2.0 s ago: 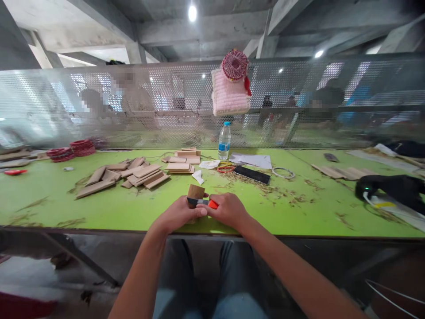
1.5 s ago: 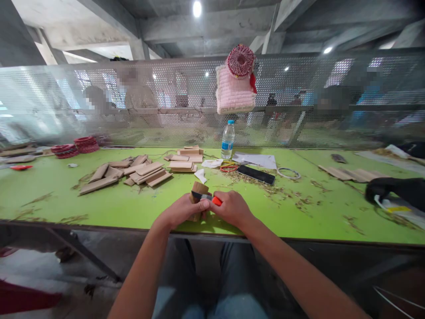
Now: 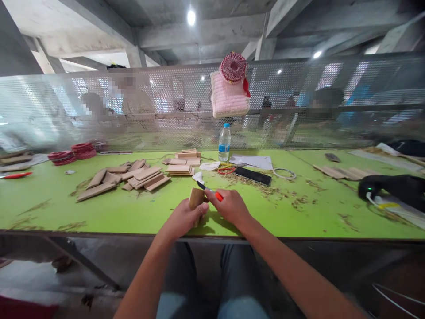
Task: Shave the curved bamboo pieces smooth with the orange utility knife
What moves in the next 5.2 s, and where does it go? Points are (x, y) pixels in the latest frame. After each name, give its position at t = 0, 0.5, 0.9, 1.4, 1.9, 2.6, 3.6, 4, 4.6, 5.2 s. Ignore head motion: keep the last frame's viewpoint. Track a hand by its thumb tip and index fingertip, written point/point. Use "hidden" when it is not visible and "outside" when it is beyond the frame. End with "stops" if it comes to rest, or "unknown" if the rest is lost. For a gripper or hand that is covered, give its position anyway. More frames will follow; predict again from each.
orange utility knife: (216, 195) (212, 204) (212, 206) (212, 205) (212, 206) (212, 206) (210, 205) stops
left hand: (209, 204)/(203, 214) (206, 204)/(206, 202) (208, 210)/(207, 202) (207, 210)/(201, 221) (207, 208)/(204, 216) (209, 210)/(202, 219) (208, 206)/(207, 206) (204, 203)/(205, 208) (208, 206)/(207, 211) (208, 203)/(204, 216)
right hand: (207, 193)/(217, 206) (201, 205)/(213, 212) (202, 208)/(215, 214) (203, 206)/(216, 210) (202, 207)/(215, 213) (202, 209)/(212, 211) (206, 209)/(211, 208) (206, 212)/(206, 205) (208, 207)/(209, 204) (210, 204)/(210, 201)

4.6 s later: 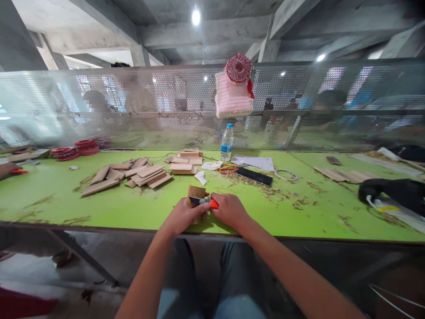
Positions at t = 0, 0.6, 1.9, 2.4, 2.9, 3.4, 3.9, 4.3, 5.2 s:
orange utility knife: (211, 203) (211, 202) (220, 175) (224, 180) stops
curved bamboo piece: (196, 201) (197, 201) (211, 180) stops
left hand: (210, 204)/(209, 209) (211, 201)/(206, 213) (220, 174)/(220, 178) (220, 174)/(222, 181) (221, 176)/(221, 182) (223, 177)/(221, 185) (220, 173)/(219, 185) (223, 178)/(219, 186) (221, 179)/(219, 185)
right hand: (210, 205)/(210, 202) (212, 202)/(211, 199) (219, 175)/(221, 177) (222, 181)/(223, 182) (224, 186)/(224, 186) (225, 185)/(227, 188) (221, 184)/(225, 187) (223, 184)/(225, 187) (228, 183)/(230, 186)

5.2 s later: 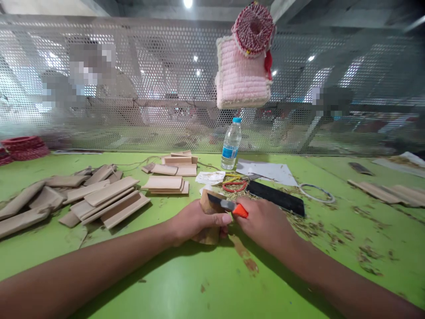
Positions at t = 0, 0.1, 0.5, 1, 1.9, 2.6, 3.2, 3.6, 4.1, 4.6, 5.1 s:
left hand: (235, 218)/(228, 224) (234, 220)/(231, 218) (233, 216)/(232, 215) (233, 217)/(230, 220) (235, 217)/(231, 221) (235, 218)/(227, 225) (235, 211)/(227, 226) (238, 214)/(229, 227) (238, 214)/(228, 232) (235, 209)/(228, 226) (236, 211)/(227, 228)

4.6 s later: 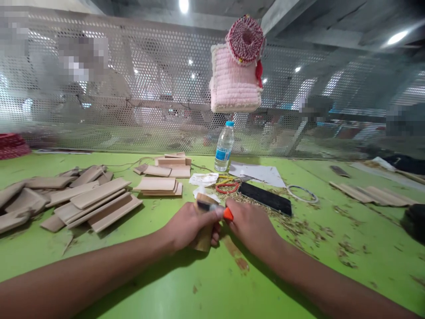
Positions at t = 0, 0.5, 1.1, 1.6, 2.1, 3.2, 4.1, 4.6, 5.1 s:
left hand: (226, 210)/(220, 227) (227, 212)/(219, 229) (230, 219)/(222, 232) (231, 220)/(222, 234) (227, 210)/(219, 234) (228, 213)/(220, 232) (227, 212)/(219, 236) (228, 212)/(220, 238) (224, 206)/(217, 234)
right hand: (231, 215)/(230, 215) (230, 211)/(232, 213) (227, 219)/(231, 224) (228, 221)/(231, 225) (229, 218)/(232, 223) (229, 216)/(231, 220) (228, 217)/(231, 223) (226, 217)/(231, 225) (231, 210)/(231, 210)

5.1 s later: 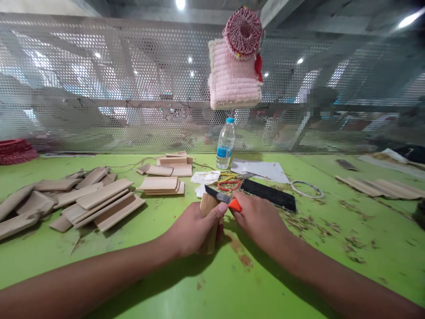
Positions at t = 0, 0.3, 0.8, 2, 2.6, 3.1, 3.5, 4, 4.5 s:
orange utility knife: (232, 203) (236, 201) (239, 202) (233, 209) (231, 212) (239, 200) (233, 213) (234, 213) (235, 208)
left hand: (226, 203)/(220, 231) (232, 220)/(228, 219) (226, 221)/(228, 215) (227, 213)/(222, 216) (227, 215)/(225, 218) (227, 208)/(219, 219) (232, 216)/(225, 220) (234, 215)/(224, 229) (229, 206)/(224, 222)
right hand: (234, 207)/(234, 208) (238, 205)/(237, 209) (237, 206)/(242, 213) (237, 210)/(238, 215) (234, 213)/(237, 218) (243, 205)/(242, 209) (235, 215)/(239, 221) (233, 214)/(240, 220) (240, 210)/(241, 216)

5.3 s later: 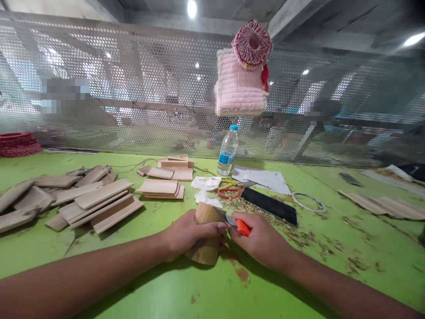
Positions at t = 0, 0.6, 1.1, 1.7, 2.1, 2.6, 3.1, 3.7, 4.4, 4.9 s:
orange utility knife: (240, 225) (244, 221) (236, 233) (237, 232) (236, 230) (236, 227) (236, 230) (235, 230) (240, 214) (237, 223)
left hand: (229, 228)/(225, 233) (229, 237)/(228, 229) (229, 240)/(227, 234) (232, 236)/(224, 239) (231, 231)/(224, 237) (230, 235)/(224, 235) (231, 230)/(223, 236) (230, 236)/(223, 238) (230, 230)/(222, 231) (227, 225)/(229, 226)
right hand: (230, 229)/(241, 237) (226, 223)/(246, 234) (220, 237)/(239, 245) (221, 235)/(240, 245) (221, 233)/(241, 244) (220, 228)/(241, 241) (220, 232)/(240, 243) (218, 232)/(241, 243) (227, 211)/(241, 227) (221, 224)/(242, 237)

